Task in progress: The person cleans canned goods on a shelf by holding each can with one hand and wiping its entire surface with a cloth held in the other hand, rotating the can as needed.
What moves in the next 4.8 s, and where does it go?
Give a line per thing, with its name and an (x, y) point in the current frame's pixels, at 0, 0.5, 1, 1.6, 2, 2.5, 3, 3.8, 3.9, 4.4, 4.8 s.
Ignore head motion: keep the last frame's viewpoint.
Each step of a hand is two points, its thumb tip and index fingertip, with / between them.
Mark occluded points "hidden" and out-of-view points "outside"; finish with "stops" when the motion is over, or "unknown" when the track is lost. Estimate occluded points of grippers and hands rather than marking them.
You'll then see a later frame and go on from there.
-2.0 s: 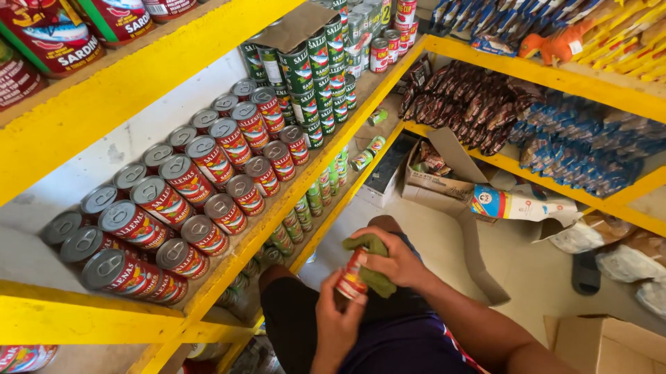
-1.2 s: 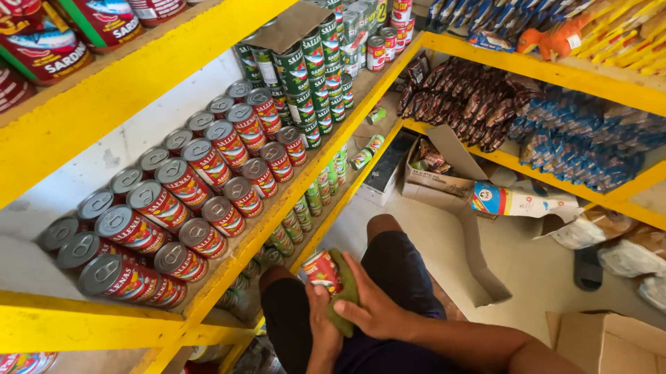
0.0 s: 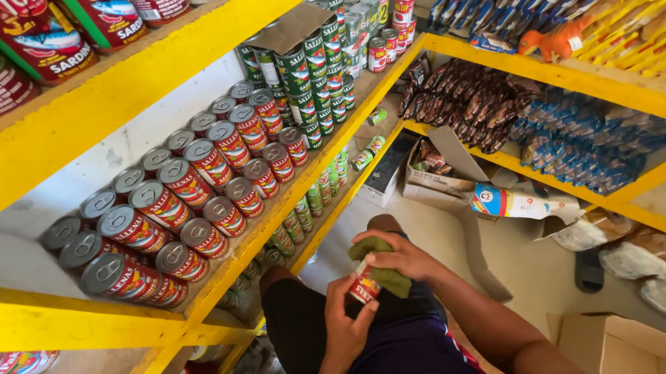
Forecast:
red sardine can: (366, 282) (354, 284) (351, 294) (347, 296) (356, 293) (331, 281) (347, 304) (331, 276) (329, 278) (344, 300) (327, 279)
olive green cloth: (383, 265) (363, 267) (352, 267) (363, 284) (362, 267) (347, 279) (356, 287) (345, 283) (345, 291) (355, 288) (343, 289)
left hand: (370, 300)/(355, 276) (347, 289)/(354, 273) (339, 289)/(346, 281) (341, 292)/(337, 281) (341, 292)/(363, 280) (331, 289)/(333, 269) (339, 289)/(357, 287) (330, 291)/(334, 270) (329, 287)/(333, 266) (329, 287)/(355, 290) (316, 290)/(332, 278)
right hand: (369, 259)/(355, 244) (353, 265)/(347, 238) (345, 244)/(336, 228) (349, 278)/(337, 260) (348, 272)/(338, 242) (334, 269)/(338, 229) (342, 297)/(326, 264) (335, 297)/(346, 243) (337, 312)/(349, 251) (336, 284)/(325, 263) (341, 296)/(345, 255)

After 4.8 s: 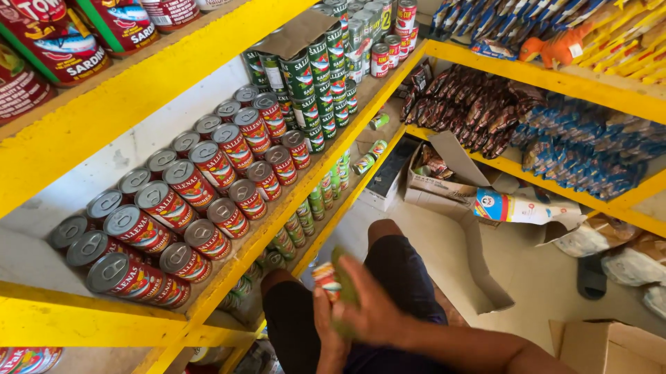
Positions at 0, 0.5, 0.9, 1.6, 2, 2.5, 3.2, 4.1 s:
red sardine can: (328, 282) (349, 299) (339, 291) (345, 288) (330, 275) (349, 291) (340, 300) (353, 291)
olive green cloth: (344, 291) (351, 271) (363, 280) (352, 266) (348, 286) (365, 282) (357, 298) (380, 288)
left hand: (317, 292)/(334, 281) (330, 287)/(350, 282) (322, 284)/(351, 288) (330, 287)/(356, 281) (321, 287)/(334, 270) (361, 301)/(349, 275) (331, 292)/(345, 281) (328, 289)/(356, 289)
right hand: (343, 298)/(346, 257) (339, 254)/(331, 233) (346, 286)/(331, 261) (338, 274)/(332, 240) (335, 283)/(342, 239) (359, 279)/(342, 253) (352, 341)/(343, 282) (367, 301)/(357, 266)

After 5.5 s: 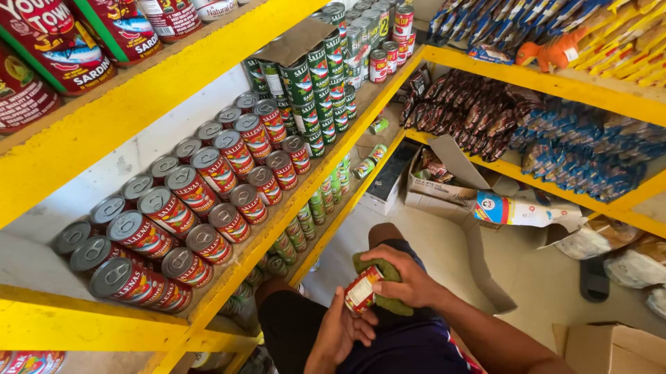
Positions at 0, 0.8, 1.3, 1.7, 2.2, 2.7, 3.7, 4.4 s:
red sardine can: (363, 290) (362, 290) (320, 295) (348, 304) (350, 302) (345, 297) (341, 295) (327, 287)
olive green cloth: (387, 283) (384, 281) (333, 304) (341, 273) (339, 270) (364, 284) (354, 290) (342, 294)
left hand: (339, 292)/(363, 290) (367, 305)/(357, 284) (307, 290)/(331, 277) (326, 288)/(348, 278) (326, 285)/(346, 277) (323, 284)/(352, 286) (332, 289)/(355, 279) (317, 291)/(332, 278)
right hand: (376, 287)/(364, 260) (369, 283)/(357, 263) (331, 341)/(327, 286) (335, 271)/(331, 243) (333, 267)/(326, 238) (355, 298)/(339, 269) (352, 304)/(343, 266) (340, 306)/(340, 266)

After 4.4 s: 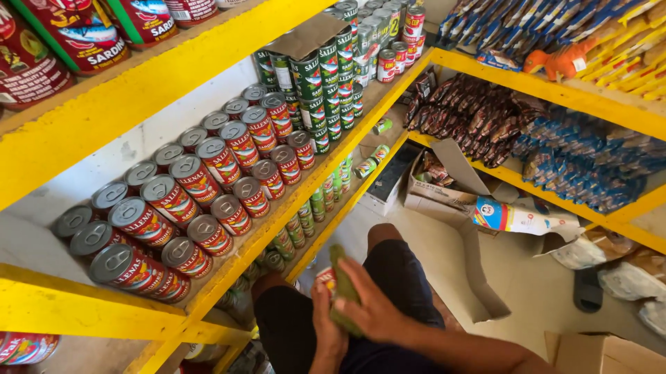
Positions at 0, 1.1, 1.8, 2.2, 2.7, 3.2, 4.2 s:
red sardine can: (328, 283) (331, 288) (338, 291) (339, 293) (352, 287) (365, 284) (366, 309)
olive green cloth: (343, 290) (349, 281) (359, 285) (361, 288) (376, 284) (383, 272) (368, 278)
left hand: (318, 287)/(332, 274) (310, 278)/(335, 271) (335, 283)/(335, 279) (340, 289)/(343, 284) (323, 282)/(359, 290) (363, 305)/(354, 279) (348, 290)/(377, 292)
right hand: (341, 302)/(342, 263) (354, 307)/(340, 259) (355, 275)/(343, 257) (347, 304)/(339, 262) (363, 293)/(348, 258) (374, 272)/(358, 249) (360, 292)/(344, 263)

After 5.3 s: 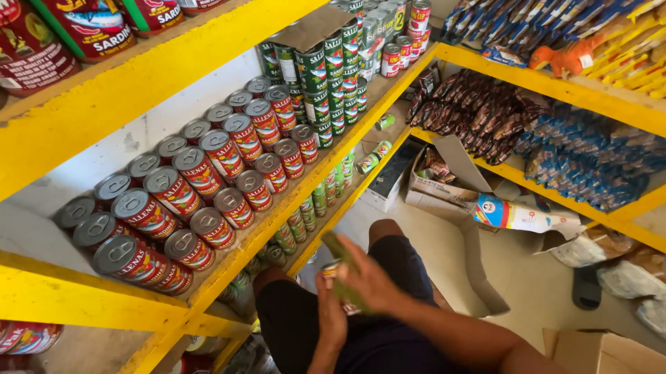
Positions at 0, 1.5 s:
red sardine can: (339, 286) (364, 291)
olive green cloth: (346, 272) (377, 272)
left hand: (327, 281)/(334, 269) (340, 286)/(347, 277)
right hand: (337, 277)/(344, 237) (369, 257)/(353, 256)

